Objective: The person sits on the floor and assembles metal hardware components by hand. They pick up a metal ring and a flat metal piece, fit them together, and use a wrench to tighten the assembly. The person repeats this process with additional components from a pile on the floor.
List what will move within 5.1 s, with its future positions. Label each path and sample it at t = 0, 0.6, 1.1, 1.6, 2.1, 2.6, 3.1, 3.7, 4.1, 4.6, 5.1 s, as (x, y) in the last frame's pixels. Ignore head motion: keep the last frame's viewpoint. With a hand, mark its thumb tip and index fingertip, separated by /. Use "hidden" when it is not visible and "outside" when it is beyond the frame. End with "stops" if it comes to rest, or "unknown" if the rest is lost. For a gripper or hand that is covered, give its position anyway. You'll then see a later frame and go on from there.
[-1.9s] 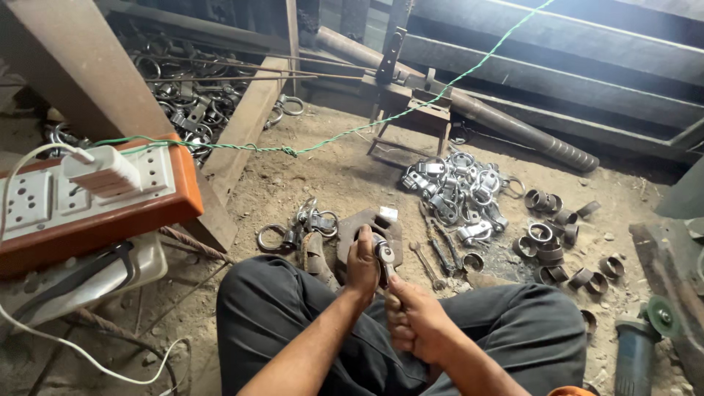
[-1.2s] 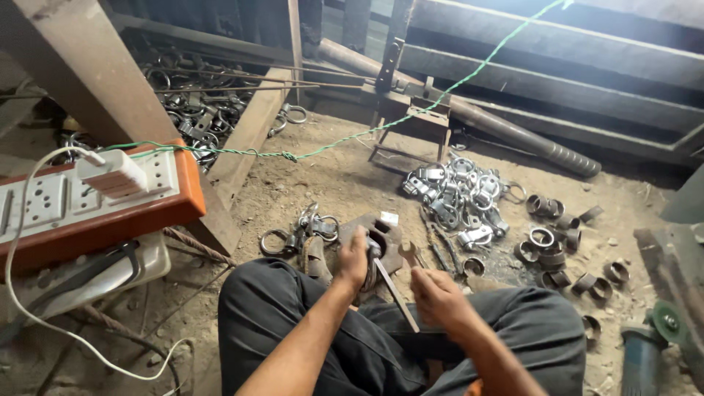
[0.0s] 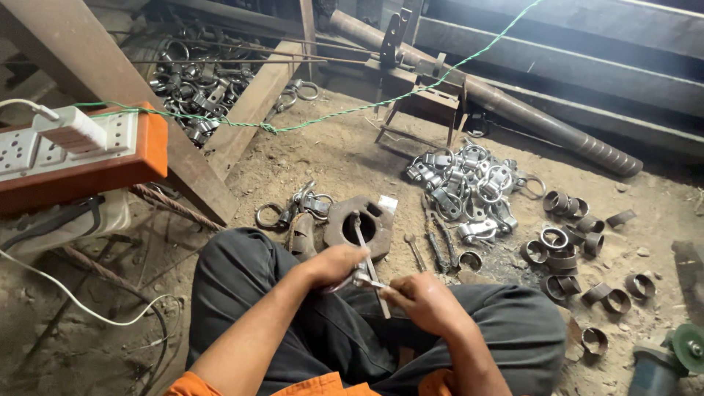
metal ring clamp: (345, 279) (355, 248) (349, 260) (367, 270) (368, 266) stops
open-end wrench: (380, 286) (365, 259) (367, 272) (397, 243) (403, 238) (408, 236) stops
flat folded metal bracket: hidden hidden hidden (365, 259) (374, 246) stops
left hand: (366, 246)/(360, 265) (339, 223)/(362, 233) (355, 225)/(356, 253) (365, 230)/(376, 248) (372, 234)/(380, 241) stops
right hand: (386, 289)/(397, 299) (371, 260)/(359, 281) (369, 272)/(373, 294) (378, 253)/(385, 251) (383, 248)/(387, 246) (384, 247)/(391, 243) stops

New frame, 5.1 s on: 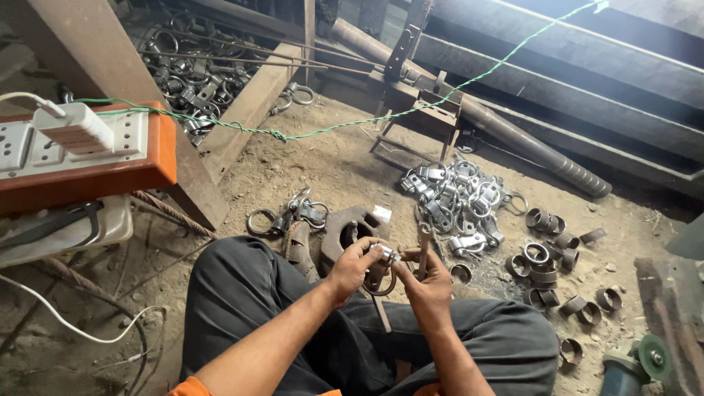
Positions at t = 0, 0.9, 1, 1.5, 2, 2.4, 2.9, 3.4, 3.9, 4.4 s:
metal ring clamp: (381, 277) (378, 279) (377, 277) (371, 272) (365, 266) (362, 267) (372, 270) (382, 278) (395, 268) (382, 276)
open-end wrench: (424, 252) (420, 252) (420, 252) (412, 254) (403, 254) (387, 261) (411, 253) (406, 259) (426, 254) (408, 255)
flat folded metal bracket: (382, 254) (380, 256) (378, 254) (366, 256) (363, 254) (359, 258) (368, 257) (389, 254) (406, 248) (386, 252)
left hand: (380, 247)/(388, 248) (378, 247)/(386, 247) (376, 246)/(385, 247) (364, 237)/(376, 239) (353, 234)/(369, 236) (353, 235)/(369, 235) (362, 237)/(377, 238) (378, 250)/(385, 238) (363, 229)/(373, 225) (382, 265)/(386, 258)
right hand: (395, 264)/(403, 255) (394, 265)/(401, 255) (395, 265)/(401, 255) (397, 264)/(394, 261) (405, 263)/(399, 259) (399, 267)/(395, 257) (393, 262)/(391, 264) (382, 270)/(387, 262) (402, 260)/(401, 254) (390, 264)/(391, 261)

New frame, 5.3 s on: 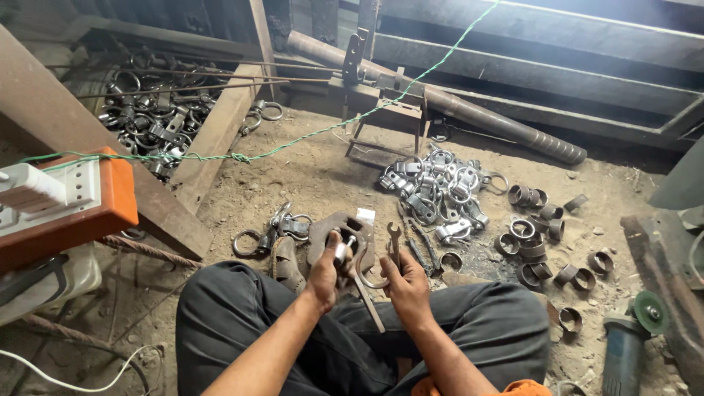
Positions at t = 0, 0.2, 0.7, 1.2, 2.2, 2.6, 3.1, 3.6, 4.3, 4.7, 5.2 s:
metal ring clamp: (372, 270) (382, 267) (382, 267) (377, 273) (367, 262) (371, 264) (387, 272) (390, 273) (358, 235) (366, 249) (368, 251)
open-end wrench: (396, 250) (403, 248) (405, 248) (399, 250) (386, 264) (387, 257) (392, 254) (390, 245) (400, 257) (399, 260) (392, 264)
flat folded metal bracket: (342, 254) (346, 261) (345, 260) (347, 262) (344, 260) (343, 259) (362, 276) (362, 277) (335, 252) hidden hidden
left hand: (337, 237)/(349, 258) (350, 245)/(357, 263) (370, 263)/(362, 264) (368, 267)/(363, 266) (362, 258)/(361, 260) (362, 260)/(357, 255) (380, 279)/(380, 266) (377, 277)/(376, 271) (351, 246)/(342, 246) (337, 243)/(354, 255) (343, 246)/(352, 255)
right hand: (384, 258)/(381, 264) (390, 256)/(386, 258) (397, 255)/(390, 260) (395, 259)/(385, 264) (387, 263)/(386, 253) (384, 264)/(387, 247) (388, 258)/(387, 250) (389, 257)/(386, 248) (402, 255)/(398, 249) (400, 256)/(396, 249) (389, 262)/(387, 256)

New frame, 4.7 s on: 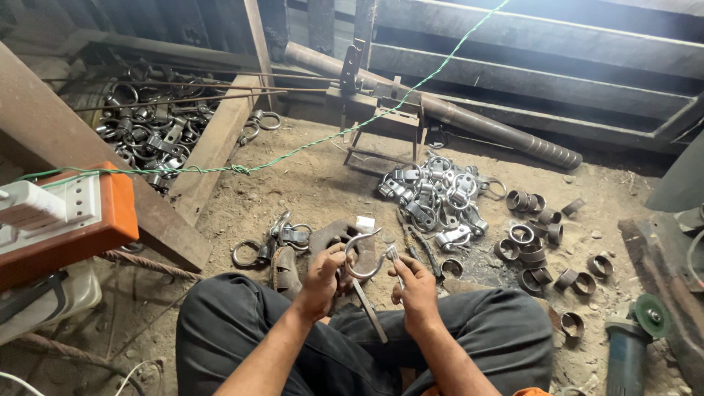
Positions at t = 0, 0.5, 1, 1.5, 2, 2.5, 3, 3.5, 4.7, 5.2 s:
metal ring clamp: (364, 256) (366, 258) (360, 258) (353, 262) (348, 261) (372, 302) (359, 259) (361, 269) (359, 265) (354, 270)
open-end wrench: (397, 267) (391, 271) (383, 274) (392, 273) (389, 280) stops
metal-handled hammer: (362, 296) (362, 296) (362, 296) (362, 296) (377, 293) (449, 265) (512, 265) (448, 299) (385, 313) (353, 323)
left hand: (335, 251)/(352, 263) (341, 255)/(350, 263) (341, 252)/(349, 261) (346, 259)/(348, 270) (346, 263)/(346, 268) (368, 294)/(366, 296) (351, 267)/(352, 269) (351, 266)/(352, 262) (347, 269)/(344, 263) (336, 268)/(343, 271)
right hand: (398, 262)/(394, 255) (388, 269)/(385, 262) (385, 275)/(381, 263) (373, 286)/(376, 270) (372, 293)/(371, 282) (411, 269)/(413, 251) (437, 272)/(433, 255) (420, 283)/(412, 281) (412, 289)/(405, 302) (390, 300)/(385, 312)

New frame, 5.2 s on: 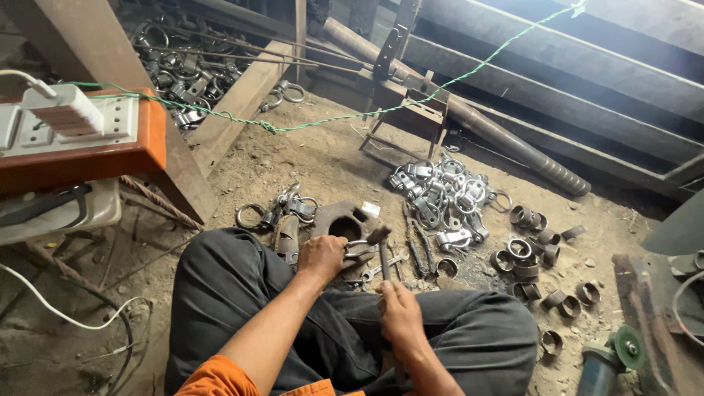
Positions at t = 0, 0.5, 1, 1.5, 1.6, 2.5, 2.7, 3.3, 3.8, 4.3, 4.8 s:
metal ring clamp: (354, 250) (358, 249) (356, 240) (360, 249) (362, 250) (363, 253) (376, 257) (386, 248) (357, 236) (357, 237) (355, 222)
metal-handled hammer: (385, 266) (393, 261) (416, 262) (390, 260) (416, 247) (409, 259) (412, 254) (422, 274) (415, 272) (446, 249) (420, 261)
flat folded metal bracket: (293, 257) (291, 258) hidden hidden hidden hidden hidden hidden (296, 246) (297, 240) hidden
left hand: (337, 244)/(343, 249) (336, 246)/(341, 250) (348, 241)/(344, 237) (342, 249)/(342, 246) (343, 249)/(343, 246) (365, 251)/(357, 251) (374, 261)/(369, 255) (371, 243)/(370, 245) (355, 231)/(349, 230) (346, 234)/(345, 235) (350, 222)/(346, 229)
right hand: (387, 282)/(379, 293) (403, 273)/(394, 287) (408, 275)/(403, 288) (395, 277)/(385, 291) (414, 272)/(401, 289) (384, 275)/(389, 270) (391, 268)/(392, 272) (410, 264)/(409, 264) (411, 264)/(405, 270) (436, 256)/(420, 260) (408, 254)/(406, 265)

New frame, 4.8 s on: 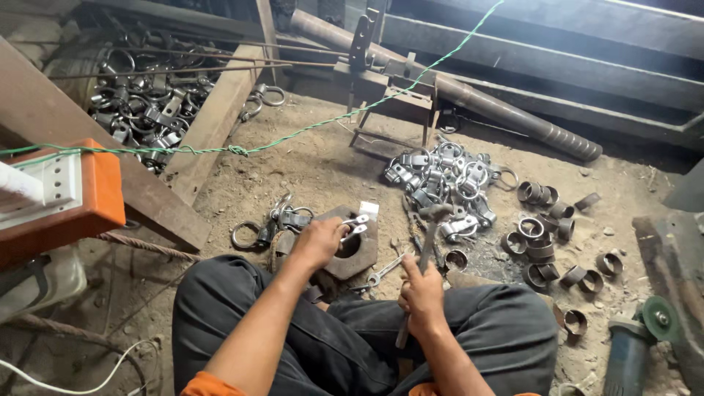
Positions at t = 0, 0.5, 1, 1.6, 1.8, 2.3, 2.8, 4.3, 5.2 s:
metal ring clamp: (352, 227) (377, 251) (392, 254) (351, 238) (353, 239) (352, 239) (317, 241) outside outside
metal-handled hammer: (424, 262) (416, 258) (421, 258) (424, 255) (458, 246) (425, 268) (422, 292) outside outside
flat folded metal bracket: hidden hidden hidden hidden hidden hidden (305, 320) outside hidden
left hand: (347, 228)/(344, 234) (375, 247)/(374, 237) (381, 261)/(379, 260) (340, 232)/(344, 230) (339, 234)/(344, 232) (343, 234)/(340, 235) (305, 252)/(314, 254) outside outside
right hand: (409, 256)/(409, 267) (396, 256)/(401, 258) (401, 253)/(402, 254) (424, 250)/(411, 256) (448, 254)/(430, 259) (418, 257)/(413, 272) (419, 264)/(419, 278) outside outside

